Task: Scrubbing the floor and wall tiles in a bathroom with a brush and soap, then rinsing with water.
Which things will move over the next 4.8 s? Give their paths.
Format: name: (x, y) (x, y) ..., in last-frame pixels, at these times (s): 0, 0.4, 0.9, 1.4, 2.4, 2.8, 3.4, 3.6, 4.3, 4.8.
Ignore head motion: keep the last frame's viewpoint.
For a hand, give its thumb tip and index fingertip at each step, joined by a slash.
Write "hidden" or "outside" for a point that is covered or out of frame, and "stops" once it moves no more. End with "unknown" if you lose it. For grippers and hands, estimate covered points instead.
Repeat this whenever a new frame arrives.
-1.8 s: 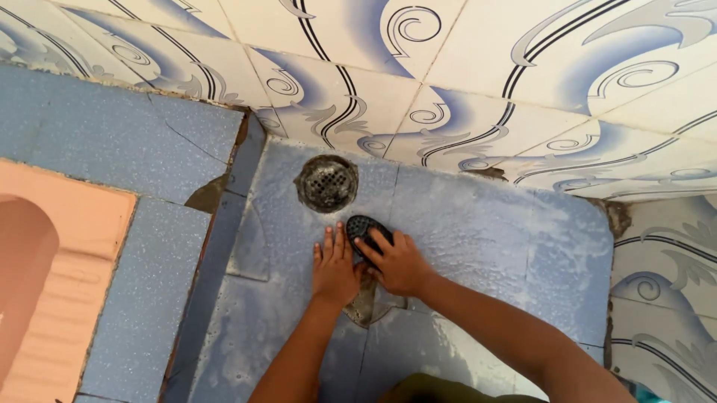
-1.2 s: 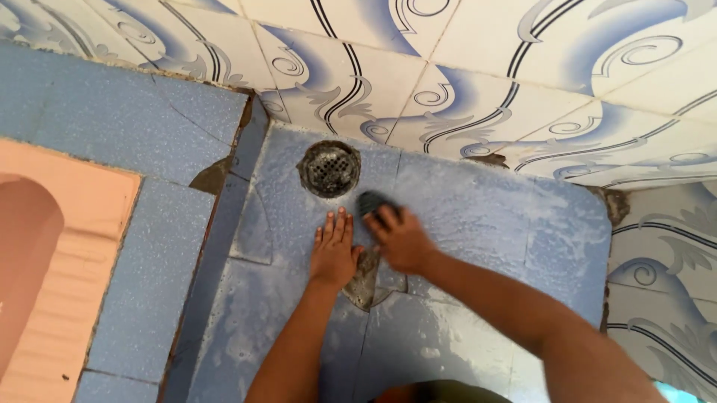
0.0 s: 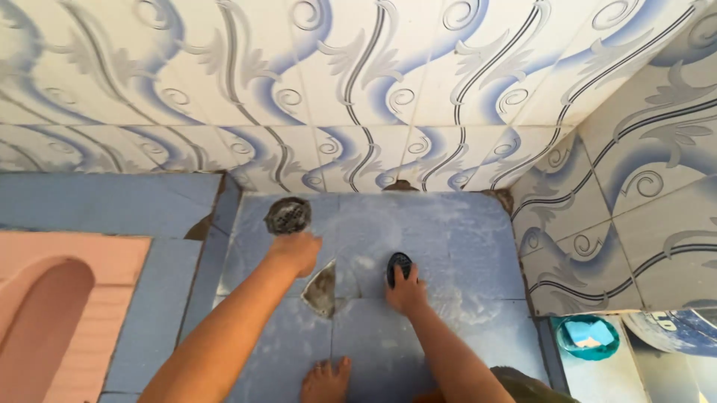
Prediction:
black oval scrub brush: (399, 270) (400, 264) (406, 264) (440, 201) (450, 145) (446, 150) (453, 149) (448, 159) (434, 186) (428, 189)
left hand: (305, 259)/(311, 251) (359, 240)/(365, 234) (363, 227)/(369, 216) (356, 186)/(370, 177) (380, 153)/(390, 135) (393, 156)/(399, 134) (391, 167)/(408, 146) (400, 169)/(414, 148) (388, 179)/(403, 158) (387, 182)/(402, 162)
right hand: (386, 281)/(399, 263) (395, 288)/(398, 259) (404, 282)/(405, 255) (426, 211)/(429, 196) (440, 139)/(463, 151) (448, 139)/(462, 153) (443, 151)/(468, 157) (432, 158)/(462, 158) (436, 168)/(457, 179) (436, 171)/(449, 187)

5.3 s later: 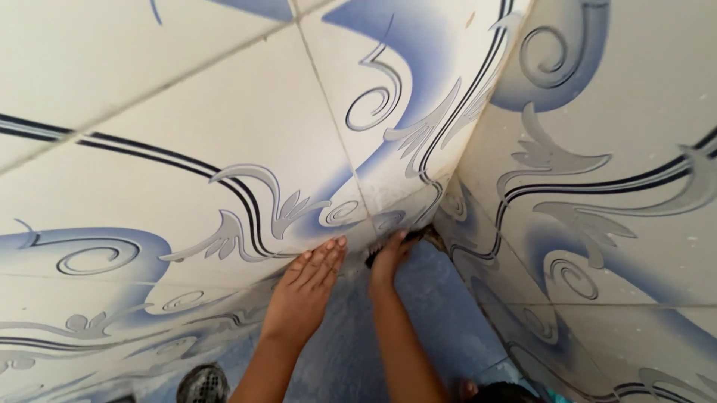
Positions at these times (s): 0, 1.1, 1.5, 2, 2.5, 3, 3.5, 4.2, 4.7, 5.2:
black oval scrub brush: (395, 246) (400, 224) (424, 198) (347, 264) (425, 227) (410, 209) (404, 208) (407, 205) (299, 271) (347, 255)
left hand: (324, 282)/(341, 245) (327, 268)/(349, 236) (323, 265)/(346, 235) (330, 259)/(349, 229) (331, 258)/(355, 231) (324, 270)/(346, 243) (332, 271)/(352, 245) (332, 276)/(349, 252) (341, 255)/(358, 226) (331, 244)/(349, 217)
right hand: (407, 228)/(417, 236) (414, 203)/(410, 213) (399, 201)/(439, 191) (353, 266)/(361, 246) (401, 241)/(413, 219) (420, 197)/(420, 201) (408, 194)/(404, 197) (398, 197)/(426, 191) (313, 271)/(326, 245) (339, 265)/(341, 243)

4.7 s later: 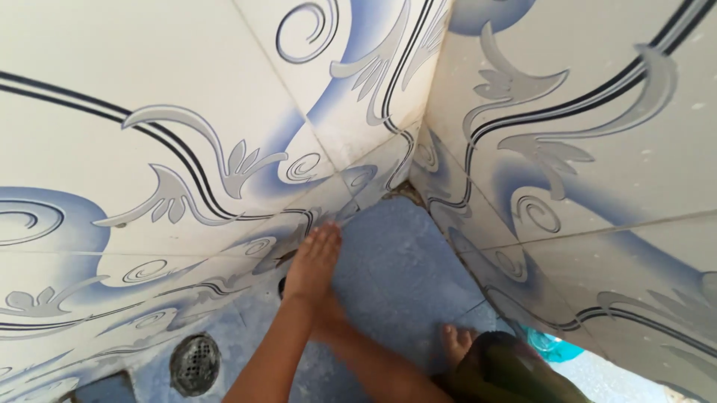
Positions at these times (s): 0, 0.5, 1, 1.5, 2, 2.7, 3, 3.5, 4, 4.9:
black oval scrub brush: (285, 289) (332, 264) (382, 240) (379, 287) (376, 339) (376, 339) (376, 339) (376, 339) hidden hidden
left hand: (325, 264)/(337, 232) (313, 256)/(327, 225) (322, 261)/(322, 231) (281, 300)/(287, 268) (267, 363)/(263, 314) outside outside unknown
right hand: (299, 287)/(308, 257) (326, 276)/(323, 254) (364, 258)/(377, 230) (324, 267)/(333, 245) (289, 307)/(291, 262) outside outside unknown

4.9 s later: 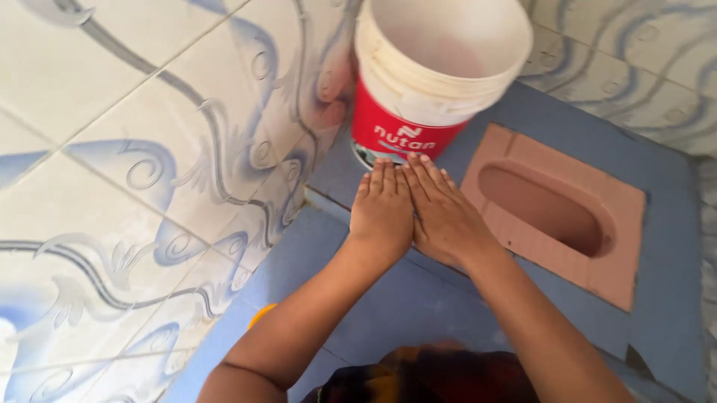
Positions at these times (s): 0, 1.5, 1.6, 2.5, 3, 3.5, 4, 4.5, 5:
white bucket with red label: (431, 78) (426, 91) (423, 91) (335, 219) (287, 317) (249, 392) (229, 377) stops
left hand: (404, 202)/(397, 165) (384, 171)/(386, 168) (383, 177)/(383, 176) (318, 351)/(323, 336) outside outside outside outside (60, 384)/(93, 355)
right hand: (413, 210)/(410, 163) (410, 185)/(406, 182) (408, 189)/(405, 189) (359, 336)/(353, 335) outside outside (121, 388)/(79, 365) outside unknown

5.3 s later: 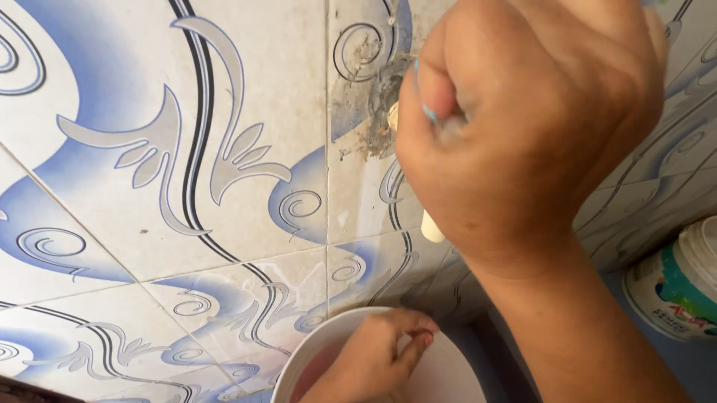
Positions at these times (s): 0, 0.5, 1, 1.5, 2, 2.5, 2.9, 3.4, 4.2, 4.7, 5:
cream plastic tap handle: (494, 105) (492, 90) (494, 98) (478, 76) (523, 62) hidden hidden hidden hidden hidden hidden
left hand: (427, 342)/(433, 332) (421, 364)/(424, 355) (419, 386)/(412, 373) outside/(383, 395) (394, 394)/(380, 390) (385, 387)/(390, 366) (373, 369)/(378, 372) (357, 335)/(371, 323) (371, 339)/(386, 330) (380, 364)/(395, 357) (381, 362)/(397, 355)
right hand: (473, 87)/(467, 117) (452, 59)/(519, 72) (534, 84)/(515, 83) (539, 104)/(517, 53) (386, 335)/(375, 328) (374, 352)/(380, 363) (382, 335)/(382, 348) (404, 312)/(392, 312) (425, 321)/(419, 328) (434, 345)/(429, 354) (435, 344)/(431, 352)

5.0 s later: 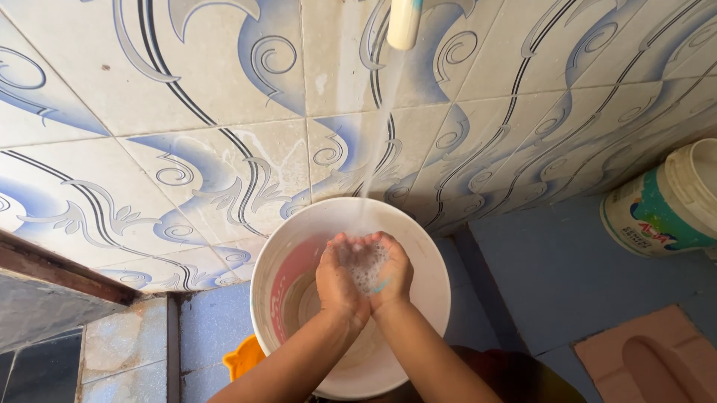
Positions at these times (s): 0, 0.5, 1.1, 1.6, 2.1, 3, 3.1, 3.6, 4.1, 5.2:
left hand: (330, 244)/(345, 240) (330, 242)/(345, 238) (380, 236)/(394, 235) (505, 255)/(527, 257) outside outside outside outside outside outside
right hand: (382, 236)/(377, 242) (383, 234)/(378, 241) (435, 236)/(429, 244) (577, 277)/(570, 282) outside outside outside outside outside outside

